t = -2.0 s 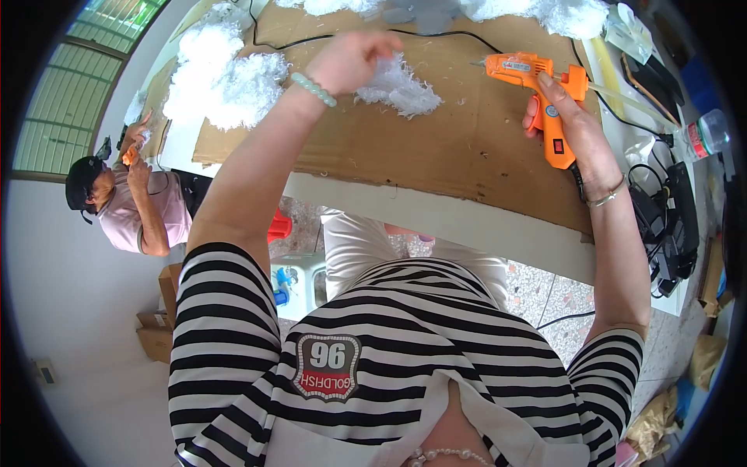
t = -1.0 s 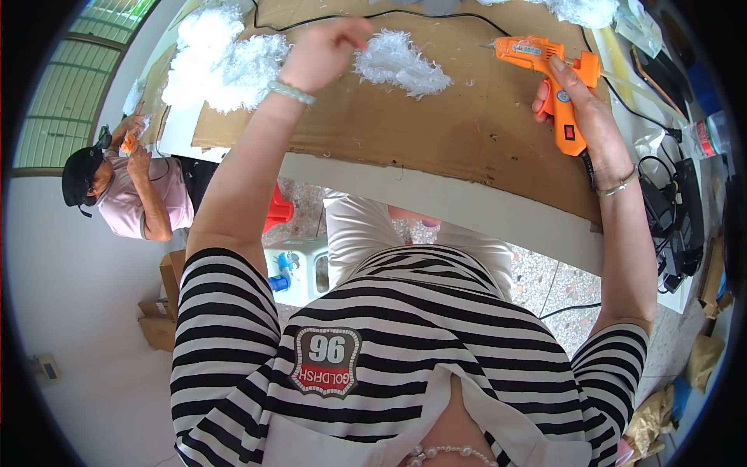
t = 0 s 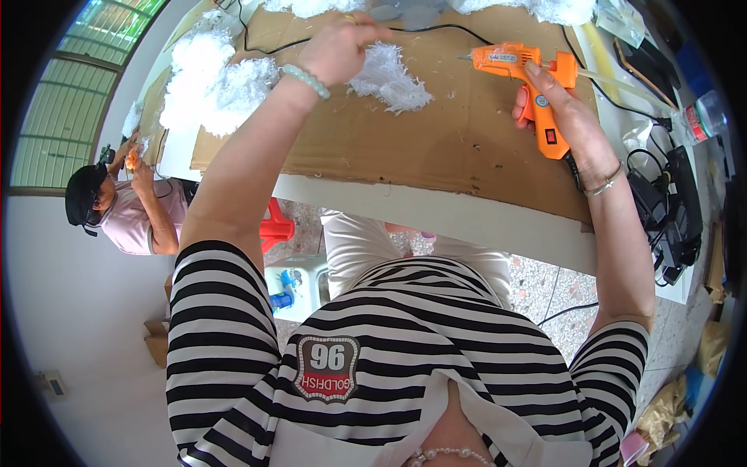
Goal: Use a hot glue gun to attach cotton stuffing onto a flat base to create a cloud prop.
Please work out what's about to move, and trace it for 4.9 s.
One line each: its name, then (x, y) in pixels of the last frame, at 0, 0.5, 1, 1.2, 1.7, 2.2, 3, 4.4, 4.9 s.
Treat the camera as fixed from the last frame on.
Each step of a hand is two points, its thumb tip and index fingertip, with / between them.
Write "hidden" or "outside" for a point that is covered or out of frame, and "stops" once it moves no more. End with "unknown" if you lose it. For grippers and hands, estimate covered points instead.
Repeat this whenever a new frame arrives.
fluffy white fabric piece: (389, 78) (384, 85) (391, 90) (379, 88) (210, 63) stops
left hand: (354, 40)/(381, 34) (349, 49)/(370, 47) (376, 79)/(401, 60) (369, 85)/(386, 66) (208, 53)/(212, 55) (207, 67)/(207, 57) (269, 41)/(280, 56) (204, 102)/(205, 99) (231, 103)/(230, 91)

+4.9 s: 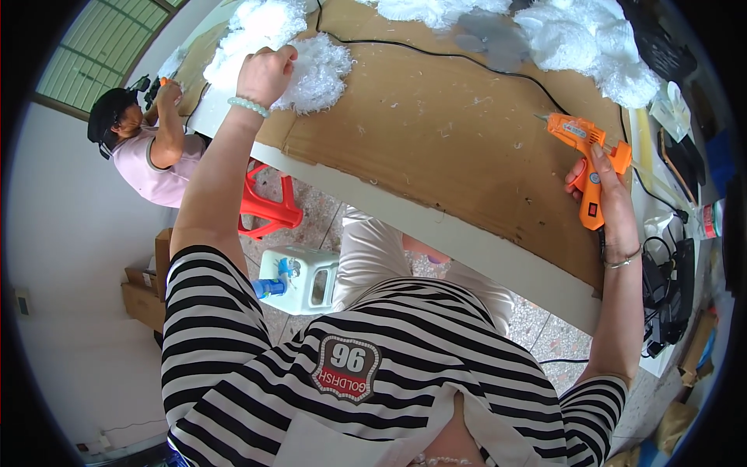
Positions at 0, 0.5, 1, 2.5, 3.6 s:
stack of white fabric cutouts: (434, 9) (434, 9) (434, 9) outside (454, 2)
left hand: (285, 67)/(289, 55) (268, 47)/(274, 43) (358, 5)/(364, 3) outside outside

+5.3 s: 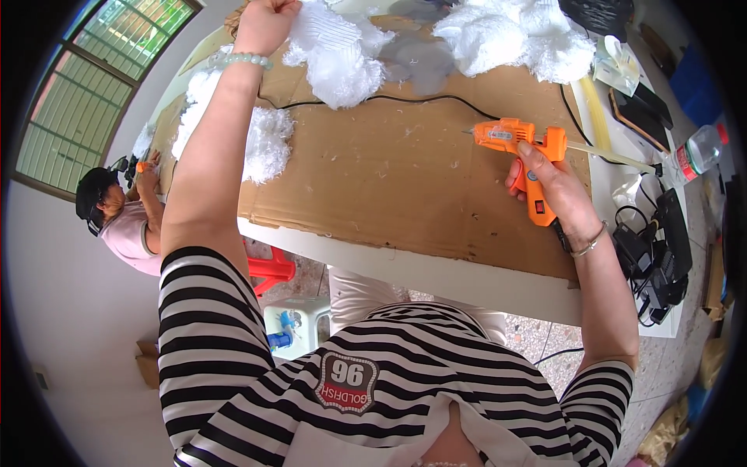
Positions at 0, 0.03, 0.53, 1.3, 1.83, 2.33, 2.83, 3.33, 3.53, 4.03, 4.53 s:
white fabric cutout with ribbed backing: (327, 37) (326, 37) (384, 161) (403, 172) (396, 168) stops
clear plastic base sheet: hidden hidden hidden hidden hidden hidden hidden (422, 54) (411, 50) (410, 43) (414, 64)
left hand: (285, 10)/(290, 2) (287, 9)/(296, 1) (355, 134)/(361, 105) (411, 161)/(412, 154) (369, 167)/(368, 163) (390, 176)/(394, 164) (423, 58)/(421, 45) (424, 53)/(408, 21) (399, 28)/(385, 19) (385, 23)/(374, 27) (391, 63)/(384, 58)

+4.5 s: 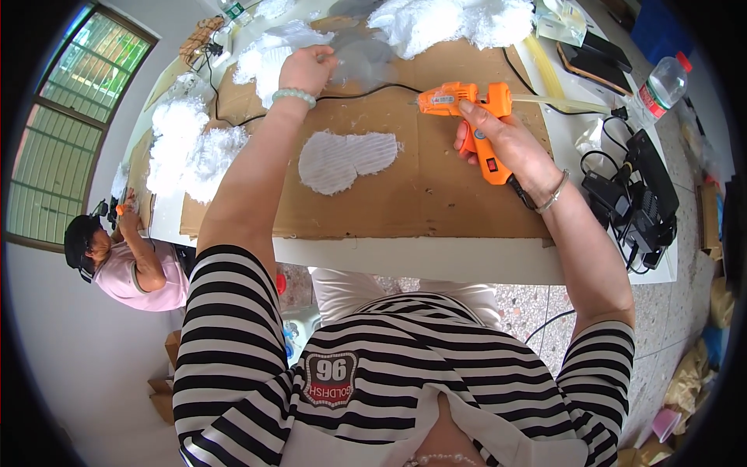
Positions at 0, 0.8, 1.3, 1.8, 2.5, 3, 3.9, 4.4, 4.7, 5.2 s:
orange hot glue gun: (474, 113) (477, 110) (495, 72) (435, 20) (420, 30) (465, 39) (450, 84) (446, 89) (448, 90) (437, 89)
clear plastic base sheet: (360, 58) (377, 60) (377, 46) (367, 61) (363, 60) (363, 64) (383, 89) (378, 97) stops
left hand: (336, 62)/(330, 59) (377, 76)/(374, 62) (383, 72)/(385, 56) (361, 49)/(369, 40) (358, 61)/(363, 37) (314, 39)/(289, 20) (357, 138)/(367, 124) (344, 153)/(354, 144) (353, 169)/(362, 157) (356, 175)/(360, 164)
right hand: (465, 97)/(462, 134) (471, 97)/(464, 129) (481, 84)/(479, 75) (408, 40)/(408, 34) (395, 49)/(394, 48) (435, 42)/(438, 40) (426, 48)/(430, 44) (423, 50)/(423, 42) (422, 53)/(421, 46) (408, 59)/(407, 50)

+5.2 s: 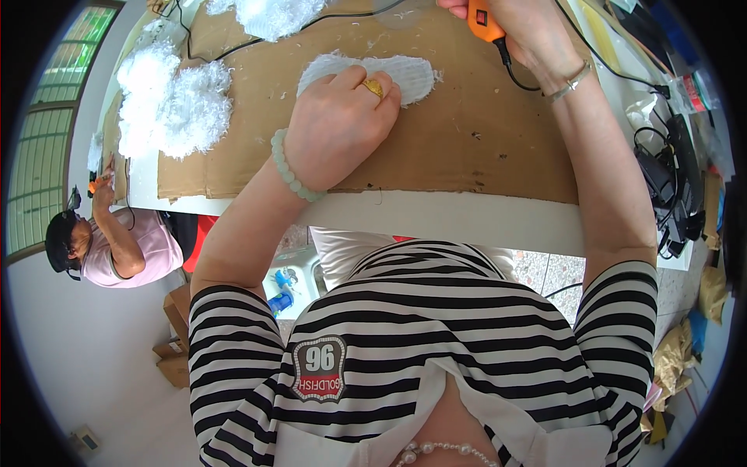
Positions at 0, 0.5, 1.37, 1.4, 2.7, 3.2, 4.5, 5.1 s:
orange hot glue gun: (484, 14) (434, 21) (419, 42) (419, 42) (419, 43) (451, 46) (500, 51) (463, 47)
white fabric cutout with ribbed backing: (373, 76) (355, 82) (347, 87) stops
clear plastic base sheet: (402, 12) hidden hidden hidden hidden hidden (385, 13) (385, 13)
left hand: (373, 109)/(379, 95) (376, 123)/(386, 105) (387, 151)/(369, 120) (388, 152)/(369, 120) (388, 144)/(372, 119) (384, 144)/(372, 116) (380, 141)/(370, 115) (386, 139)/(360, 130)
right hand: outside (407, 48)/(402, 38) (408, 76)/(411, 64) (406, 76)/(410, 64) (413, 77)/(431, 69) (447, 81)/(462, 74) (491, 86)/(500, 72) (456, 84)/(469, 71)

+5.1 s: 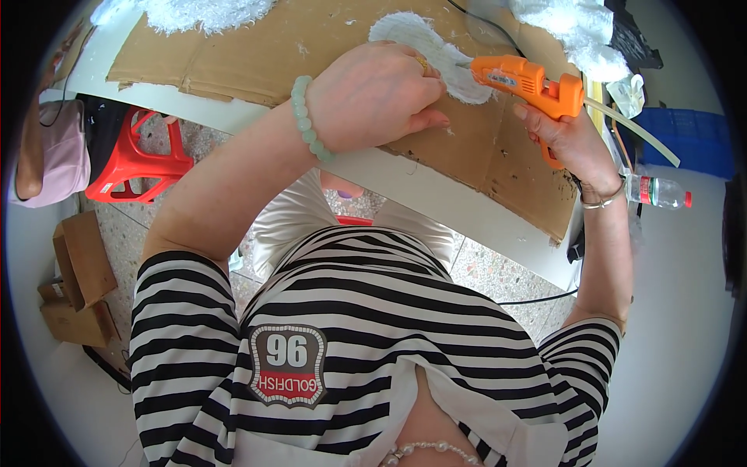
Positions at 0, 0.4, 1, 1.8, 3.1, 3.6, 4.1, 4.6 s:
orange hot glue gun: (533, 88) (545, 90) (537, 87) (557, 105) (515, 70) (515, 68) (514, 70) hidden
clear plastic base sheet: (490, 23) (490, 23) (490, 23) (490, 23) (436, 12) (430, 29) (429, 36) (428, 56)
left hand: (437, 118)/(414, 97) (430, 120)/(430, 91) (432, 119)/(425, 93) (434, 117)/(418, 95) (413, 6)/(402, 3) (410, 18)/(404, 15) (409, 17)/(411, 17) (405, 50)/(424, 33)
right hand: (515, 108)/(522, 103) (535, 111)/(529, 105) (523, 110)/(525, 105) (546, 123)/(545, 120) (498, 64)/(481, 61) stops

